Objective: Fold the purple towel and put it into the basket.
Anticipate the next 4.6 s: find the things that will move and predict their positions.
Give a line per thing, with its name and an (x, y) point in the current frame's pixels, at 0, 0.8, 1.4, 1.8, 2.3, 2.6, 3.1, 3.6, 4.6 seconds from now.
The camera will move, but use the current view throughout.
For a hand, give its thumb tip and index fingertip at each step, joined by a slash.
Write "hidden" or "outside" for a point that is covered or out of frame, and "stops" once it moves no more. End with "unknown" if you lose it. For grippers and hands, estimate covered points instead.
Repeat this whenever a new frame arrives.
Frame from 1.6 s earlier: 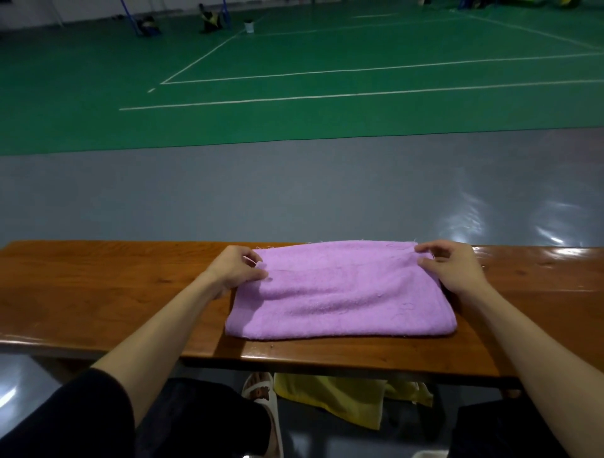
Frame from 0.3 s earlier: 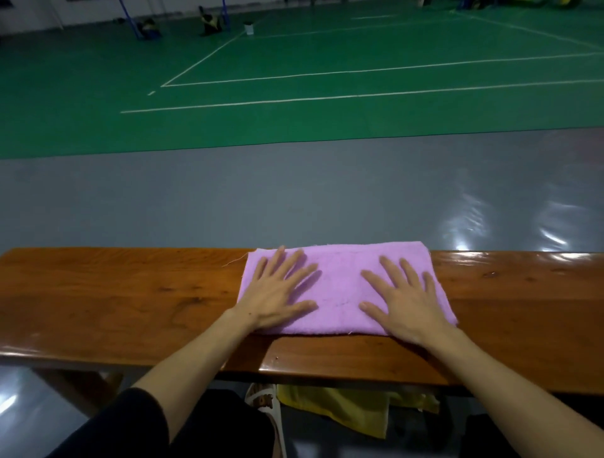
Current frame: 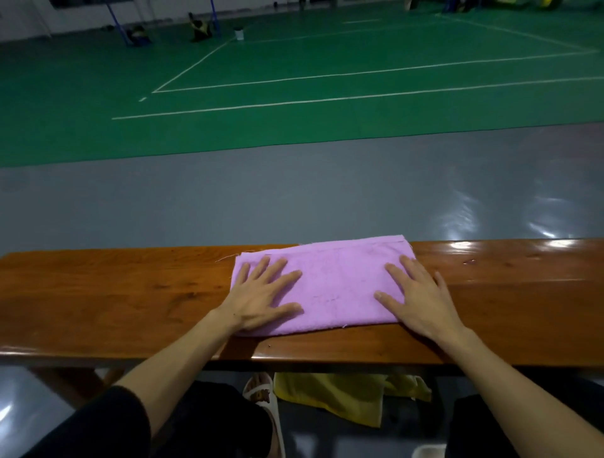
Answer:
purple towel: (330, 286) (349, 288) (332, 287) (282, 281) (294, 275) (297, 285) (300, 293) (306, 293) (309, 294)
left hand: (299, 306)/(300, 270) (399, 246)/(412, 241) (349, 231)/(363, 229) (256, 247)/(256, 247) (258, 283)/(260, 271) (260, 298)/(260, 286) (272, 281)/(265, 256) (273, 260)/(273, 245) (270, 283)/(267, 281)
right hand: (375, 292)/(388, 264) (432, 288)/(442, 293) (396, 291)/(405, 285) (254, 310)/(255, 302) (327, 282)/(328, 278) (332, 302)/(335, 286) (324, 291)/(335, 265) (337, 268)/(343, 255) (350, 279)/(353, 276)

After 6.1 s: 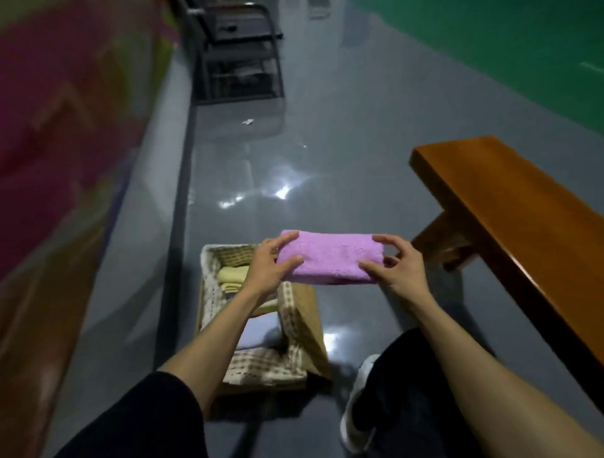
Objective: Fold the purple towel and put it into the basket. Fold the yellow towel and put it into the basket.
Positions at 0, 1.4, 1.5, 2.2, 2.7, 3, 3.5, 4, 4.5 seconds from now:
purple towel: (331, 257) (243, 325) (250, 321) hidden hidden hidden hidden hidden hidden
left hand: (303, 262)/(298, 235) (243, 331)/(227, 316) (249, 326)/(239, 311) (503, 344)/(499, 325) outside outside outside outside outside
right hand: (359, 267)/(371, 243) (253, 328)/(266, 306) (257, 316)/(266, 296) (515, 371)/(531, 357) outside outside outside outside unknown

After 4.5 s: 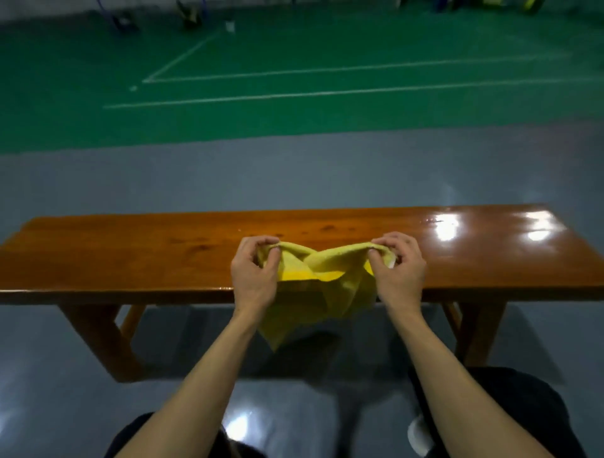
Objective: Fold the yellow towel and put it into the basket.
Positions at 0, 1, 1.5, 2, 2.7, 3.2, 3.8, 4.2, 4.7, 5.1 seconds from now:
yellow towel with white edging: (319, 283) (336, 234) (336, 245) (335, 254) (331, 256) (328, 257) (337, 253) (340, 271) (341, 274) (344, 251)
left hand: (278, 247)/(280, 242) (274, 178)/(281, 171) (291, 206)/(284, 199) (268, 240)/(274, 226) (256, 248)/(267, 235) (244, 255)/(255, 244) (241, 233)/(246, 205) (237, 227)/(246, 221) (242, 237)/(250, 228) (254, 190)/(253, 202)
right hand: (369, 251)/(371, 244) (370, 172)/(373, 170) (367, 204)/(372, 198) (400, 240)/(395, 230) (393, 251)/(393, 232) (402, 264)/(397, 251) (429, 200)/(433, 177) (435, 217)/(434, 212) (432, 241)/(429, 226) (429, 193)/(432, 197)

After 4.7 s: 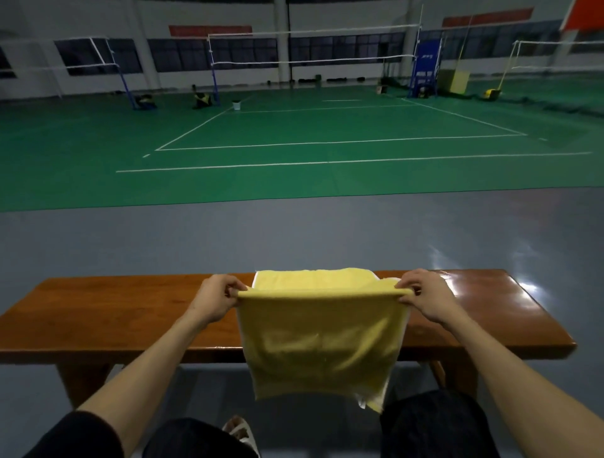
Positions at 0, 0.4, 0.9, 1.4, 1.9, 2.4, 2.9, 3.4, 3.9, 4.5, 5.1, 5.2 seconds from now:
yellow towel with white edging: (323, 332) (326, 313) (323, 254) (319, 236) (316, 304) (314, 327) (314, 318) (317, 321) (315, 325) stops
left hand: (240, 298)/(247, 291) (252, 258)/(250, 268) (268, 199)/(271, 208) (263, 230)/(264, 227) (252, 337)/(250, 307) (243, 386)/(251, 321) (258, 305)/(256, 305) (261, 279)/(263, 271) (259, 295)/(254, 288) (254, 287)/(251, 290) (254, 284)/(253, 281) (254, 283)/(253, 279)
right hand: (400, 303)/(396, 290) (396, 261)/(400, 265) (377, 202)/(375, 206) (375, 234)/(375, 230) (385, 337)/(385, 304) (389, 385)/(380, 321) (374, 305)/(374, 303) (363, 275)/(362, 268) (364, 289)/(366, 288) (356, 284)/(357, 282) (354, 278)/(355, 277) (355, 277)/(355, 276)

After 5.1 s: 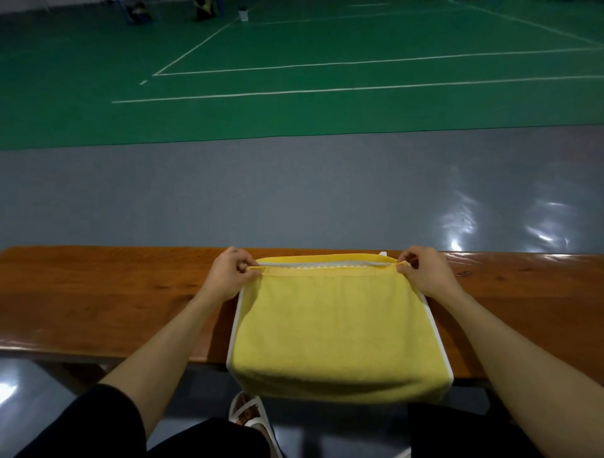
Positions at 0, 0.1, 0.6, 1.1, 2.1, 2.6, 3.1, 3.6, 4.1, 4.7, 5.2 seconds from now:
yellow towel with white edging: (336, 327) (336, 326) (339, 348) (337, 449) (337, 318) (333, 320) (329, 323) (333, 326) (340, 217) (335, 322) (335, 320)
left hand: (258, 270)/(257, 267) (258, 270)/(257, 266) (242, 288)/(240, 284) (214, 395)/(209, 398) (262, 251)/(266, 245) (253, 300)/(255, 285) (242, 310)/(250, 290) (238, 315)/(247, 288) (230, 219)/(233, 188) (241, 320)/(236, 296) (253, 288)/(267, 273)
right hand: (397, 266)/(398, 264) (398, 265)/(399, 264) (434, 281)/(440, 277) (464, 394)/(469, 394) (403, 245)/(405, 242) (421, 314)/(423, 287) (418, 317)/(418, 298) (426, 320)/(423, 293) (451, 218)/(461, 193) (428, 309)/(430, 300) (412, 290)/(408, 275)

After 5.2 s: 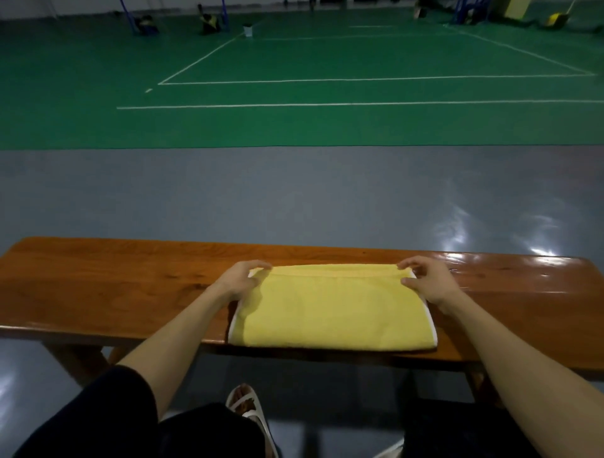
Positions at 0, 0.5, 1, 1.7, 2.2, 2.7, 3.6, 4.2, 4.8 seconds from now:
yellow towel with white edging: (332, 308) (331, 300) (328, 302) (342, 304) (345, 303) (302, 300) (315, 289) stops
left hand: (258, 277)/(270, 265) (253, 270)/(258, 260) (301, 316)/(297, 278) (396, 267)/(409, 266) (392, 261)/(404, 260) (329, 247)/(325, 239) (284, 291)/(290, 285) (299, 287)/(294, 264) (305, 280)/(307, 255)
right hand: (402, 283)/(398, 269) (395, 260)/(394, 250) (362, 304)/(375, 272) (413, 322)/(425, 323) (427, 317)/(436, 310) (335, 312)/(347, 303) (350, 297)/(348, 287) (330, 294)/(346, 263) (325, 293)/(332, 261)

